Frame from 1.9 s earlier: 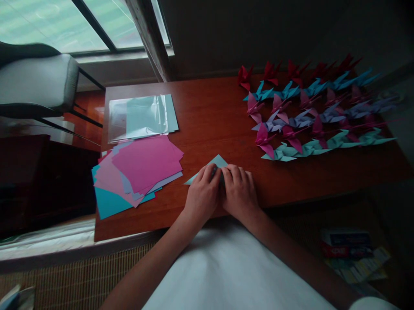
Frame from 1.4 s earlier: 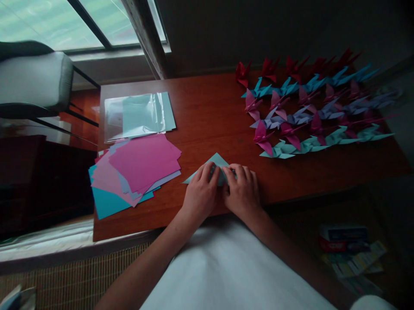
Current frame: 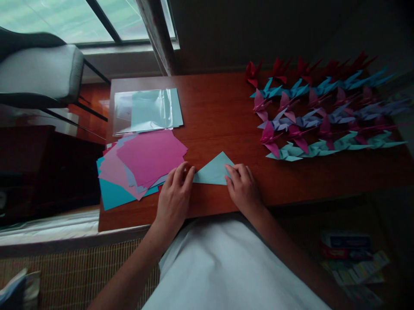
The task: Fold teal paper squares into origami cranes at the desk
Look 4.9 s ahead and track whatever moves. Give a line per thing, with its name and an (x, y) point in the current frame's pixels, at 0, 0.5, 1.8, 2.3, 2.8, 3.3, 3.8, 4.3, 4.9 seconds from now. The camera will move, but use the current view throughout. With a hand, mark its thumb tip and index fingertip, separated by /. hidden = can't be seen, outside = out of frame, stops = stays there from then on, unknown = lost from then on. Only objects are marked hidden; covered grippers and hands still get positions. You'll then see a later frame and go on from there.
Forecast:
light teal paper square: (219, 172) (219, 172) (224, 165) (218, 176) (216, 178) (217, 181) (218, 183) (218, 184) (218, 176)
left hand: (185, 185)/(195, 168) (232, 217)/(225, 184) (216, 205)/(218, 183) (208, 181)/(208, 170) (204, 178)/(204, 168) (201, 176)/(198, 163) (192, 177)/(198, 169) (189, 194)/(198, 182) (192, 181)/(193, 180)
right hand: (227, 176)/(224, 167) (229, 173)/(225, 163) (232, 166)/(230, 167) (212, 198)/(208, 185) (236, 169)/(236, 159) (241, 173)/(236, 172) (255, 182)/(241, 177) (247, 181)/(241, 177) (246, 180)/(242, 179)

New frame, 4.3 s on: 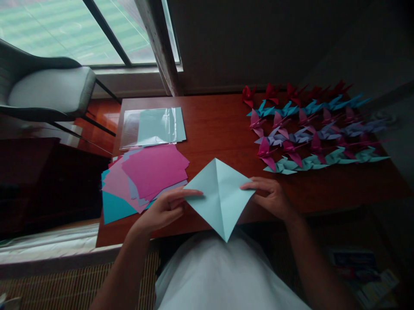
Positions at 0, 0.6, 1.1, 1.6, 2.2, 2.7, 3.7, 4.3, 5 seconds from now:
light teal paper square: (220, 196) (220, 188) (218, 181) (219, 190) (226, 194) (224, 196) (223, 209) stops
left hand: (191, 206)/(201, 194) (195, 193)/(196, 192) (198, 191)/(192, 174) (212, 203)/(210, 176) (219, 198)/(215, 197) (221, 200)/(218, 201) (225, 196)/(224, 201) stops
right hand: (247, 193)/(241, 189) (246, 192)/(242, 192) (243, 185)/(245, 175) (244, 197)/(240, 195) (232, 188)/(230, 187) (232, 188)/(228, 188) (227, 192)/(227, 196) (227, 192)/(228, 196) (227, 189)/(228, 195)

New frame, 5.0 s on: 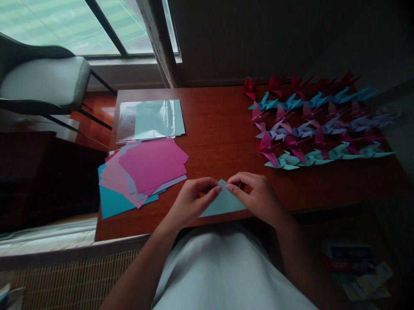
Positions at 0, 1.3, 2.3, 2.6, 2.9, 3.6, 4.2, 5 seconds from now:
light teal paper square: (223, 201) (231, 195) (220, 176) stops
left hand: (224, 188)/(223, 196) (219, 189)/(217, 196) (235, 207)/(228, 183) (236, 208)/(227, 181) (239, 213)/(227, 182) (241, 220)/(229, 183) (243, 227)/(240, 187) (231, 230)/(245, 187)
right hand: (227, 184)/(228, 190) (235, 177)/(236, 182) (224, 162)/(224, 168) (224, 162)/(224, 167) (224, 161)/(224, 167) (225, 160)/(225, 164) (218, 164)/(219, 165) (218, 163)/(218, 164)

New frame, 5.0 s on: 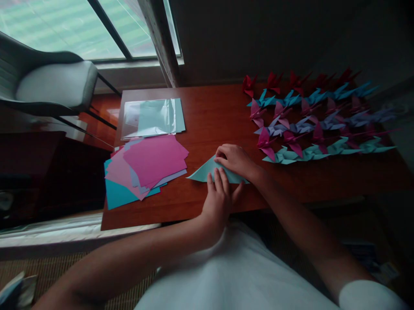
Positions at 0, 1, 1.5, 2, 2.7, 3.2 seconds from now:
left hand: (230, 223)/(243, 181) (237, 221)/(231, 179) (230, 224)/(222, 184) (235, 223)/(223, 183) (228, 217)/(215, 182) (199, 201)/(184, 178)

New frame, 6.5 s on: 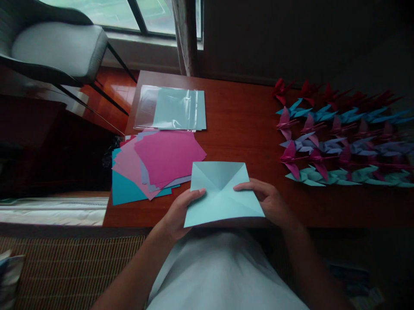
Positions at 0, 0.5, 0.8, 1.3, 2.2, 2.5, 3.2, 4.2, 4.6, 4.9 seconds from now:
light teal paper square: (222, 191) (217, 182) (224, 184) (229, 188) (232, 187) (234, 200) (233, 197) (233, 193) stops
right hand: (240, 200)/(234, 191) (234, 189)/(233, 184) (241, 193)/(239, 185) (255, 191)/(245, 184) (259, 189)/(255, 206) (260, 199)/(253, 189) (264, 200)/(257, 197) (253, 186)/(250, 178) (254, 186)/(255, 183) (257, 184)/(257, 182)

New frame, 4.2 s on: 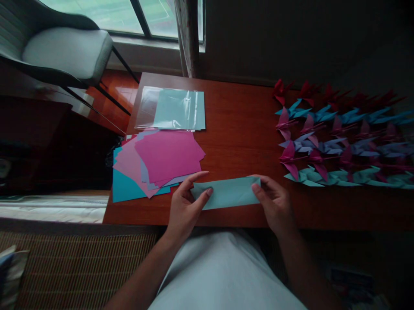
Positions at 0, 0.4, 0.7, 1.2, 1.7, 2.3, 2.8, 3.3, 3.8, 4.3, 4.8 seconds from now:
light teal paper square: (230, 192) (230, 193) (232, 193) (232, 194) (237, 194) (237, 193) (237, 194) (237, 194) (239, 187) (237, 180) (237, 180)
left hand: (212, 189)/(207, 174) (211, 186)/(208, 184) (211, 187)/(207, 187) (211, 187)/(208, 187) (211, 189)/(208, 189) (211, 189)/(208, 189) (210, 189)/(207, 190) (212, 186)/(209, 186) (215, 179)/(216, 180) (214, 174)/(216, 172) (225, 176)/(229, 174)
right hand: (250, 186)/(248, 177) (251, 185)/(252, 183) (254, 184)/(254, 181) (254, 184)/(255, 182) (263, 181)/(263, 180) (264, 181)/(265, 180) (262, 182)/(263, 180) (262, 184)/(264, 182) (262, 179)/(261, 180) (255, 171)/(254, 173) (252, 171)/(250, 171)

